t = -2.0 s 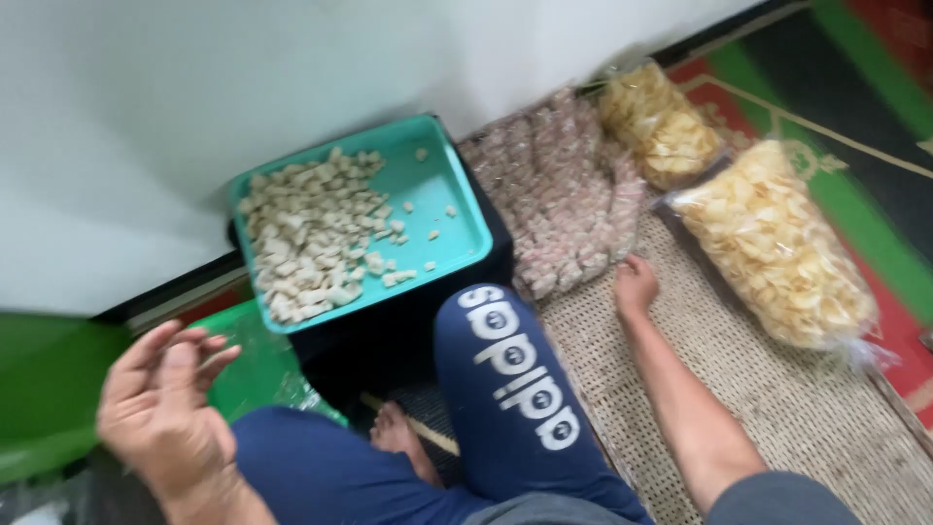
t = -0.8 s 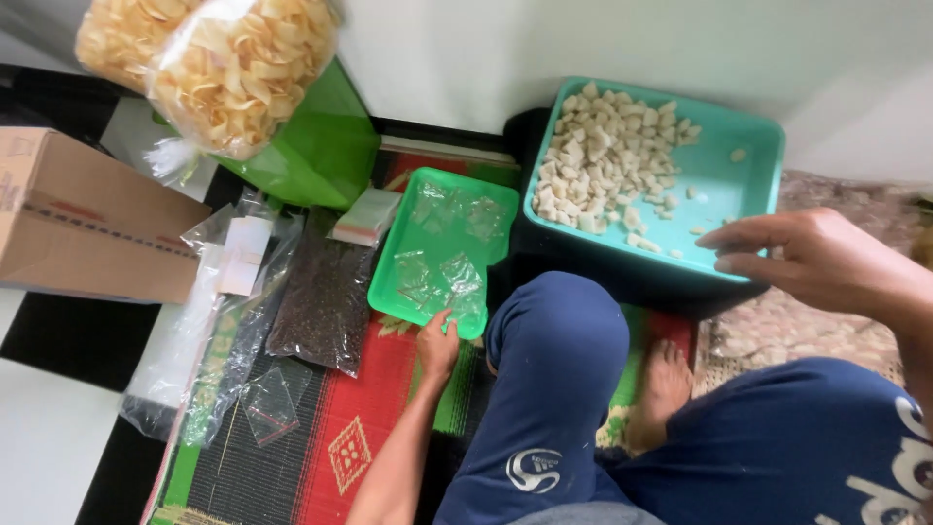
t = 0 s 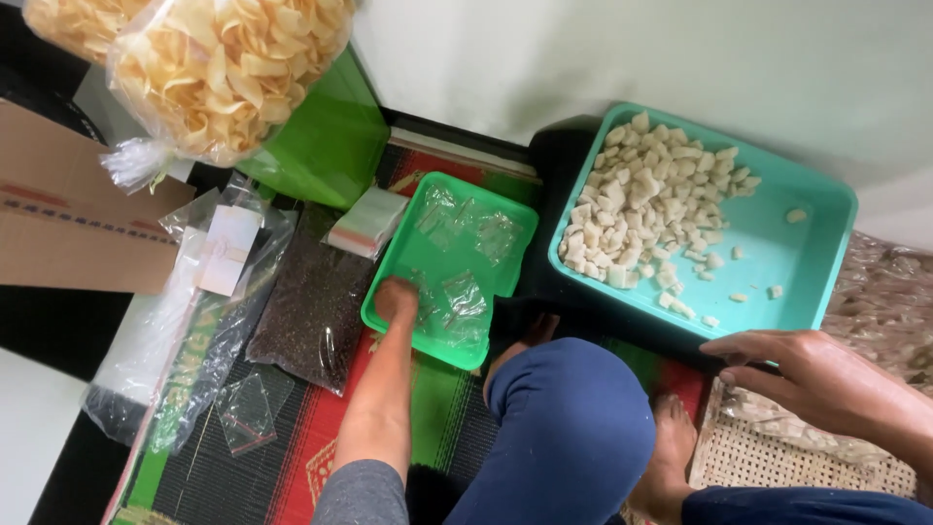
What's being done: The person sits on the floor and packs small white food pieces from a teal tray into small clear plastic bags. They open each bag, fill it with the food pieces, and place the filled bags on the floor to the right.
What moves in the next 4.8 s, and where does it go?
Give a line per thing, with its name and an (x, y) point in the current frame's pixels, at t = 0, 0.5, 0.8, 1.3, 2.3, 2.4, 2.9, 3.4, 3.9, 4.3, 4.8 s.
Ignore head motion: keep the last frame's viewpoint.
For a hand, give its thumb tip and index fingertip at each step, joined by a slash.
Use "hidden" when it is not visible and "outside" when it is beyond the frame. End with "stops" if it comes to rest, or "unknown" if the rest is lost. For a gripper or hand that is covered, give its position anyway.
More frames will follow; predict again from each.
small clear zip bag: (413, 289) (451, 266) (590, 241) (631, 279) (705, 244) (717, 238) (808, 223) (859, 214) (847, 214) (843, 226) (851, 228)
left hand: (397, 282)/(398, 290) (434, 251)/(424, 243) (578, 216)/(565, 203) (588, 251)/(584, 244) (481, 283)/(467, 258) (533, 259)/(533, 238) (767, 235)/(751, 232) (839, 238)/(827, 240) (851, 242)/(826, 238) (836, 232)/(823, 243) (852, 233)/(824, 251)
right hand: (728, 374)/(703, 352) (696, 326)/(677, 303) (656, 257)/(653, 219) (684, 254)/(669, 236) (747, 225)/(735, 216) (761, 220)/(748, 211) (830, 216)/(813, 207) (805, 255)/(826, 226) (822, 244)/(808, 246) (846, 239)/(806, 251) (835, 247)/(805, 256)

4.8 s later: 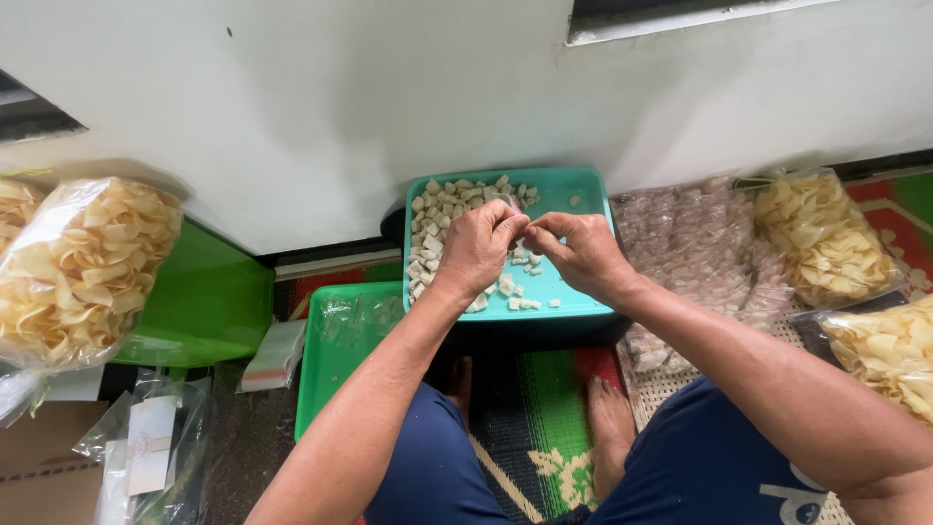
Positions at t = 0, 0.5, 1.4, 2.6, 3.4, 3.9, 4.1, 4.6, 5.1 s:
small clear zip bag: (512, 213) (515, 225) (521, 247) (501, 212) (480, 210) (480, 205) (475, 209) (492, 227) (503, 235)
small bunch of white food pieces: hidden hidden hidden hidden hidden hidden hidden (531, 272) (541, 232)
left hand: (528, 214)/(527, 231) (532, 231)/(521, 232) (538, 218)/(515, 225) (518, 217)/(502, 199) (448, 206)/(449, 215) (452, 200)/(451, 208) (447, 203)/(445, 209) (467, 216)/(469, 224) (476, 221)/(480, 231)
right hand: (526, 226)/(524, 239) (531, 227)/(526, 246) (532, 225)/(531, 219) (509, 227)/(511, 206) (540, 184)/(533, 171) (535, 215)/(512, 186) (532, 239)/(517, 217) (532, 290)/(526, 266) (543, 241)/(539, 225)

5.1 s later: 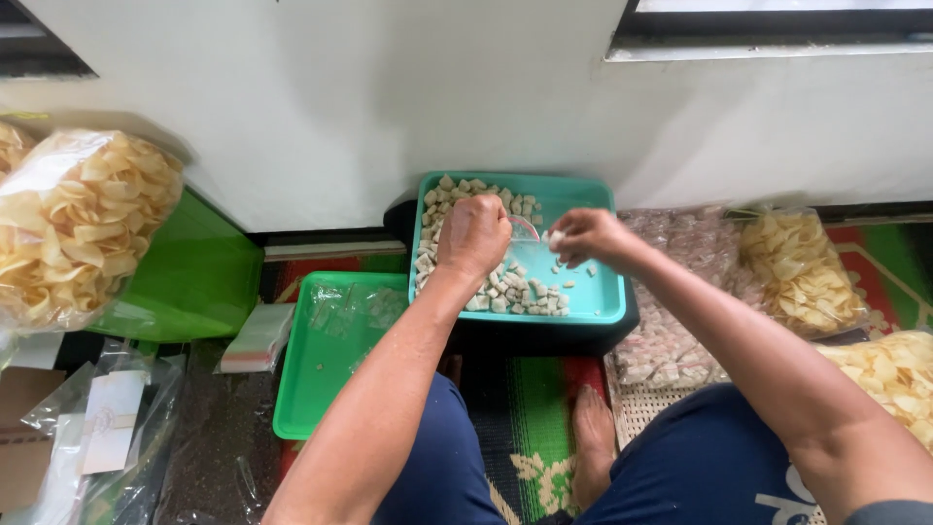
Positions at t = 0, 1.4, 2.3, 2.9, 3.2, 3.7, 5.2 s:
small clear zip bag: (523, 238) (543, 239) (516, 233) (521, 236) (528, 245) (533, 248) (510, 238)
small bunch of white food pieces: hidden hidden hidden (538, 285) (556, 218) (534, 232) hidden
left hand: (498, 221)/(501, 231) (527, 221)/(529, 230) (492, 217)/(497, 225) (499, 219)/(503, 226) (508, 227)/(511, 233) (516, 231)/(522, 239) (490, 223)/(499, 227)
right hand: (557, 247)/(553, 232) (547, 237)/(542, 220) (549, 273)/(553, 261) (538, 294)/(532, 280) (551, 231)/(552, 204) (543, 233)/(535, 217) (556, 230)/(543, 218)

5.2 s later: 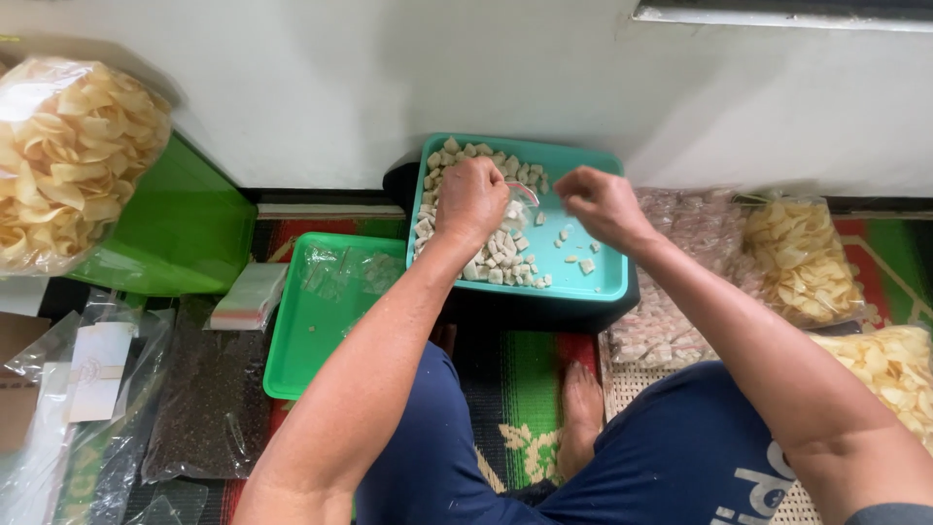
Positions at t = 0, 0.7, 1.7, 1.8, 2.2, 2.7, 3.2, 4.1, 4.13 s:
small clear zip bag: (518, 206) (516, 211) (548, 229) (546, 229) (543, 224) (544, 221) (545, 197) (549, 205) (549, 205)
small bunch of white food pieces: hidden (540, 251) (559, 207) (551, 207) hidden hidden hidden hidden hidden
left hand: (498, 188)/(507, 193) (495, 188)/(502, 195) (533, 208)/(539, 213) (531, 206)/(541, 215) (526, 204)/(537, 214) (528, 203)/(538, 208) (547, 208)/(540, 195) (565, 222)/(556, 189) (563, 222)/(556, 191)
right hand: (566, 200)/(553, 187) (535, 254)/(528, 246) (552, 220)/(550, 203) (550, 217)/(547, 204) (557, 211)/(555, 200) (554, 231)/(546, 215) (563, 201)/(558, 202) (555, 195)/(554, 188) (554, 194)/(553, 188)

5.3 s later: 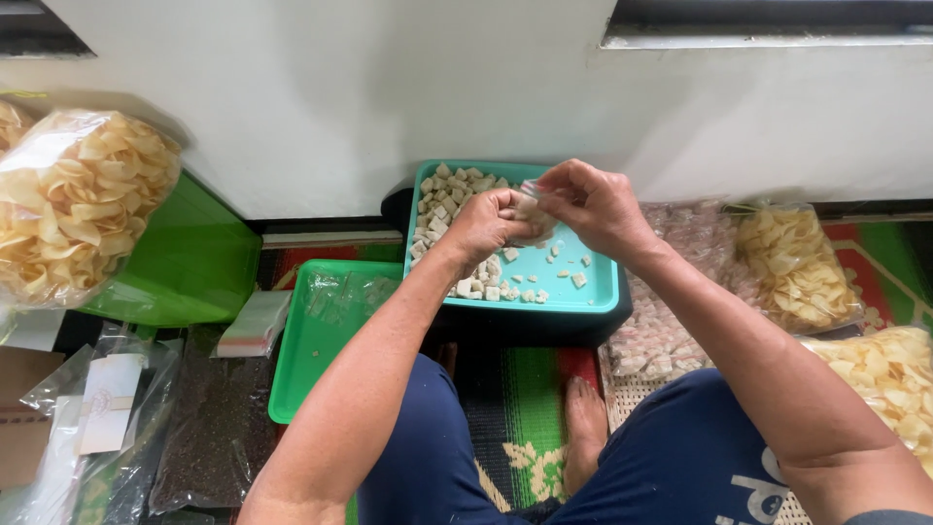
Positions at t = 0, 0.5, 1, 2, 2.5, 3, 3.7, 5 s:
small clear zip bag: (534, 211) (536, 199) (543, 205) (692, 250) (771, 392) (765, 351) (751, 347) hidden
left hand: (553, 228)/(541, 209) (547, 218)/(534, 213) (551, 210)/(542, 200) (556, 217)/(546, 165) (534, 228)/(533, 187) (516, 231)/(512, 185) (512, 195)/(505, 165) (383, 361)/(353, 343)
right hand: (542, 202)/(541, 186) (544, 200)/(551, 161) (555, 185)/(552, 172) (722, 257)/(723, 259) (791, 395)/(787, 396) (780, 361)/(778, 362) (757, 356)/(763, 346) (553, 356)/(540, 332)

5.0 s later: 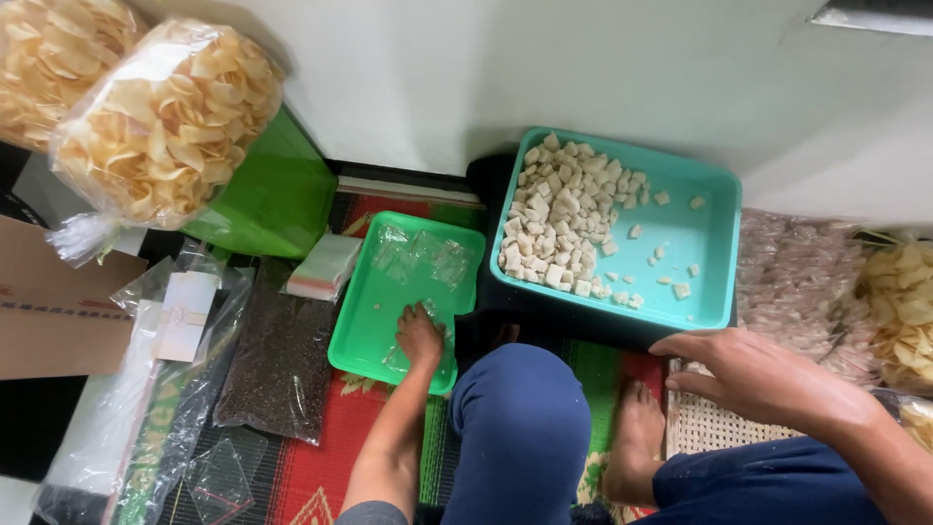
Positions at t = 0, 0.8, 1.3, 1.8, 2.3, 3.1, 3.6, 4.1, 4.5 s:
small clear zip bag: (423, 324) (453, 277) (565, 301) (637, 259) (672, 257) (749, 229) (744, 226) (742, 209) (738, 210)
left hand: (444, 325)/(418, 303) (429, 268)/(428, 266) (533, 274)/(532, 273) (422, 306)/(407, 301) (646, 216)/(662, 225) (704, 211)/(695, 213) (710, 224)/(700, 219) (723, 217)/(720, 218) (721, 213)/(708, 215)
right hand: (672, 382)/(655, 350) (620, 322)/(604, 293) (583, 296)/(572, 258) (648, 244)/(638, 244) (696, 237)/(682, 238) (784, 210)/(780, 199) (778, 200)/(761, 201) (725, 233)/(735, 212) (716, 238)/(730, 217)

